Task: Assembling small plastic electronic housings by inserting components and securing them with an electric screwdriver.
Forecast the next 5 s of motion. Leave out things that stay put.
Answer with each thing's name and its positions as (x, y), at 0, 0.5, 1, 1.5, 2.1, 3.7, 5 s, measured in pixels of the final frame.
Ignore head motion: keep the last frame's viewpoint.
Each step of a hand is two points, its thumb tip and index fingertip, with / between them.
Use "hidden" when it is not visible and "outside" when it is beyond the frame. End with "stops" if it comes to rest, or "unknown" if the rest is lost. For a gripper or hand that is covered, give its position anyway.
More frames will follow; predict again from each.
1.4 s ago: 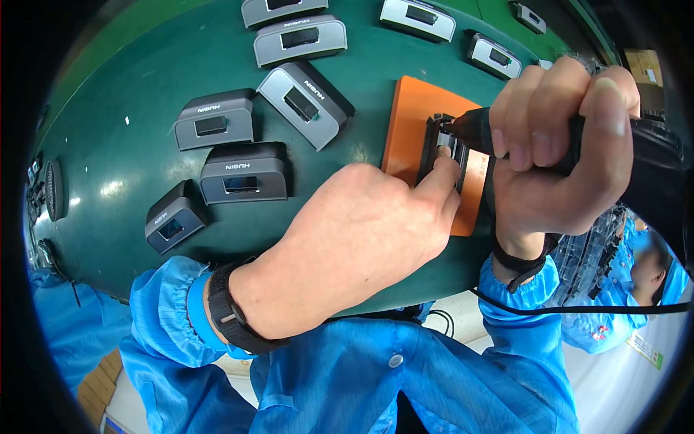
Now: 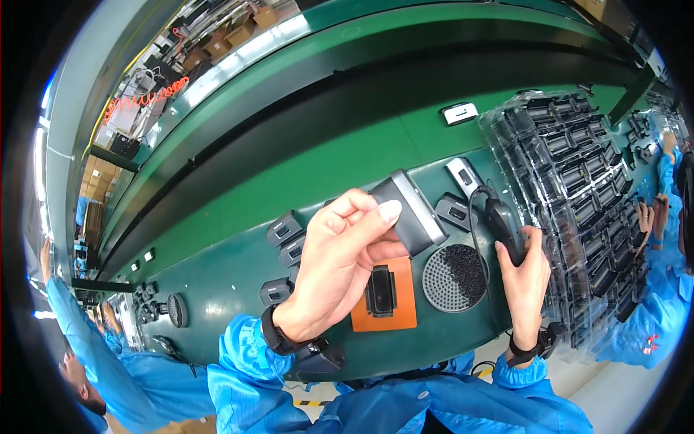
black electric screwdriver: (505, 230) (517, 239) (517, 270) (516, 267) (517, 257) (502, 239) (502, 239)
gray and black plastic housing: (409, 213) (289, 158) (351, 134) stops
gray housing with window: (460, 113) (460, 113) (460, 113) (443, 101) hidden (263, 266) (202, 297)
left hand: (385, 205)/(383, 213) (286, 139)/(281, 141) (445, 111)/(421, 98) (432, 101)/(420, 85) (271, 284)/(249, 242) (256, 285)/(243, 265) (215, 311)/(198, 303)
right hand: (506, 246)/(526, 231) (513, 257)/(527, 247) (513, 267)/(508, 266) (516, 261)/(506, 255) (505, 270)/(511, 268) (594, 65)/(607, 65) (518, 70)/(518, 62)

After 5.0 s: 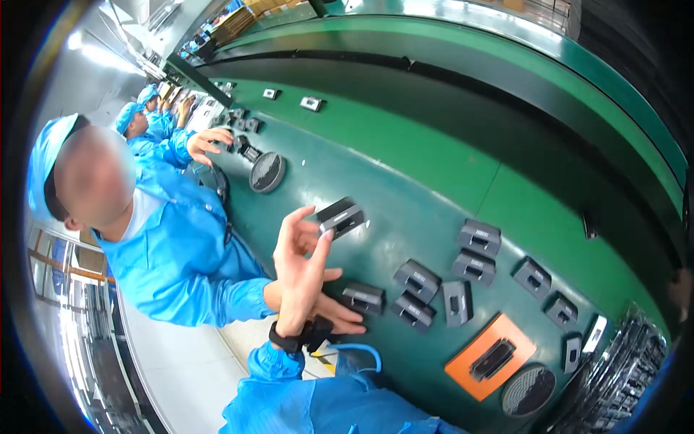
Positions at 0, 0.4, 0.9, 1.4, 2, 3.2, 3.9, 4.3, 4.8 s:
gray housing with window: (340, 218) (368, 237) (363, 240) (363, 240) (363, 240) hidden hidden hidden hidden
gray and black plastic housing: hidden (648, 307) (528, 364) (442, 418) (406, 431) (504, 341) (511, 345) hidden hidden
gray housing with window: (458, 303) (458, 303) (458, 303) (458, 303) (458, 303) (458, 303) (445, 286) (373, 246) (378, 247)
gray housing with window: (416, 280) (416, 280) (416, 280) (416, 280) (416, 280) (416, 280) (416, 280) (344, 260) (347, 262)
gray housing with window: (413, 311) (413, 311) (413, 311) (413, 311) (413, 311) (413, 311) (413, 311) (386, 314) (356, 295)
left hand: (331, 234)/(318, 208) (347, 238)/(345, 225) (453, 363)/(470, 341) (441, 413)/(462, 418) (406, 429)/outside (464, 382)/(494, 366) (478, 374)/(506, 358) (460, 369)/(484, 359) (483, 373)/(504, 362)
right hand: (667, 286)/(671, 279) (638, 323)/(654, 277) (505, 390)/(543, 348) outside/(477, 389) outside/(419, 421) (516, 348)/(527, 341) (440, 305)/(463, 282) (394, 275)/(419, 241) (399, 303)/(428, 267)

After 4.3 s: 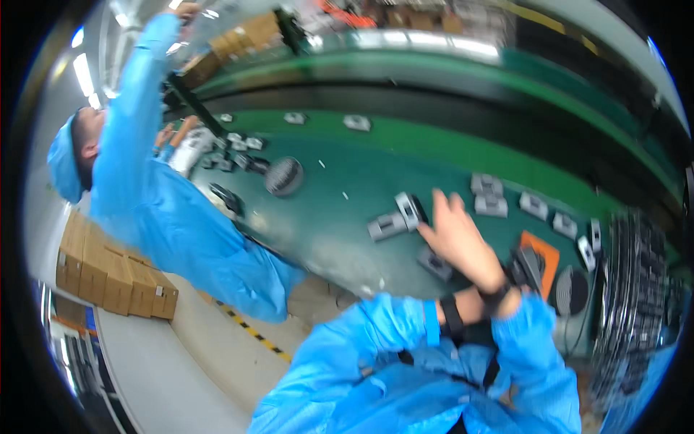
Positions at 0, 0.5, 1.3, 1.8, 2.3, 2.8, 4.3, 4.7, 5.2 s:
black electric screwdriver: hidden hidden (607, 299) (623, 306) (605, 268) (600, 270) (574, 245) stops
gray housing with window: (436, 263) (406, 253) stops
left hand: (505, 308)/(520, 295) (526, 300)/(538, 285) (513, 315)/(529, 286) (502, 313)/(525, 286) (513, 312)/(525, 286) (506, 315)/(523, 286) (506, 318)/(527, 292) (505, 317)/(526, 293) (516, 319)/(526, 294)
right hand: (431, 233)/(446, 200) (443, 252)/(459, 218) (601, 305)/(613, 301) (655, 316)/(646, 305) (630, 275)/(619, 265) (626, 273)/(616, 266) (611, 249)/(596, 232) (607, 248)/(593, 235) (610, 249)/(595, 240)

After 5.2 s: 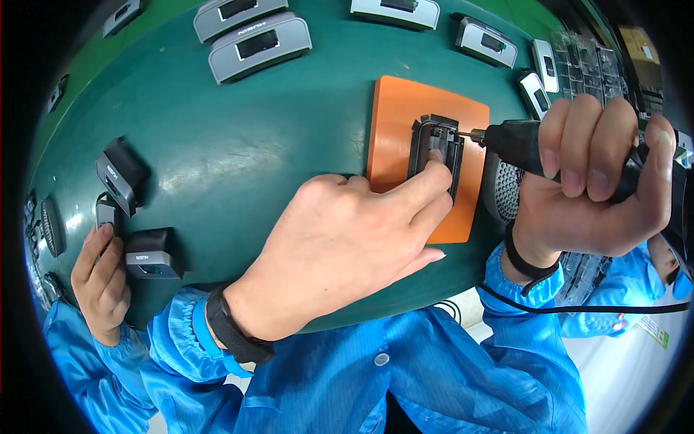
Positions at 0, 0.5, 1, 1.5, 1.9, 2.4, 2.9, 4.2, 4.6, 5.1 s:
black electric screwdriver: (591, 161) (587, 167) (593, 160) (607, 179) (601, 177) (620, 180) (576, 152) (627, 211) (598, 213) (588, 216)
gray and black plastic housing: (438, 158) (441, 159) (436, 159) (410, 166) (412, 169) (421, 163) (428, 154) (427, 157) (410, 152) (420, 160)
left hand: (405, 249)/(409, 199) (407, 249)/(411, 203) (394, 252)/(411, 199) (382, 247)/(401, 182) (388, 247)/(402, 183) (385, 245)/(407, 184) (391, 245)/(411, 191) (393, 240)/(412, 183) (383, 228)/(393, 169) (394, 240)/(399, 176)
right hand: (659, 167)/(645, 141) (662, 164)/(646, 146) (683, 177)/(678, 138) (652, 181)/(643, 149) (644, 175)/(633, 146) (677, 175)/(662, 182) (662, 155)/(630, 162) (683, 243)/(680, 216) (642, 210)/(632, 196) (626, 218)/(618, 193)

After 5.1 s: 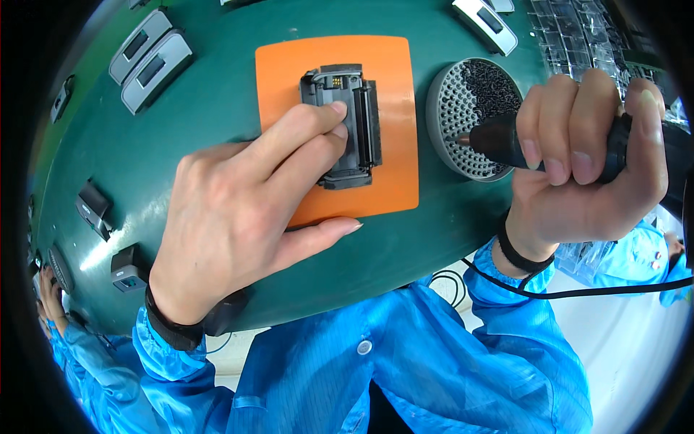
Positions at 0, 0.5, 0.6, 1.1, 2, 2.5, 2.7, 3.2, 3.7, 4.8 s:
black electric screwdriver: (580, 146) (563, 130) (564, 131) (588, 140) (445, 168) (448, 166) (606, 141) (580, 111) (579, 126) (411, 166)
gray and black plastic housing: (342, 127) (339, 124) (342, 123) (352, 118) (360, 110) (362, 110) (341, 122) (327, 127) (349, 128) (369, 112)
left hand: (334, 224)/(316, 150) (319, 219)/(308, 149) (320, 218)/(310, 149) (321, 214)/(318, 145) (330, 210)/(325, 137) (329, 212)/(328, 142) (315, 216)/(314, 147) (319, 223)/(302, 147) (323, 220)/(318, 152) (352, 209)/(336, 135)
right hand: (643, 142)/(616, 93) (647, 116)/(605, 88) (647, 115)/(601, 95) unknown

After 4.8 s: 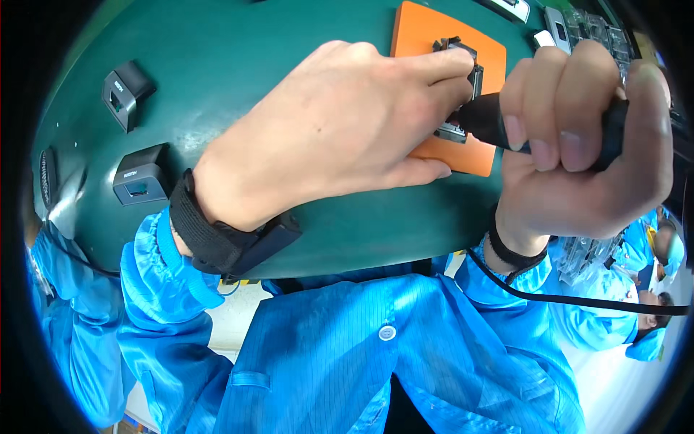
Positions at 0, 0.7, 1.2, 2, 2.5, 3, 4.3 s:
black electric screwdriver: (564, 125) (638, 265) (624, 255) (616, 252) (626, 270) (619, 317) (590, 148)
gray and black plastic housing: (458, 89) (472, 131) (379, 55) outside stops
left hand: (428, 160)/(438, 95) (441, 159)/(457, 139) (375, 15)/(355, 32) unknown
right hand: (659, 112)/(626, 88) (657, 258)/(654, 253) (634, 230)/(629, 226) (624, 218)/(617, 218) (629, 230)/(621, 228) (621, 286)/(616, 280) (537, 152)/(572, 138)

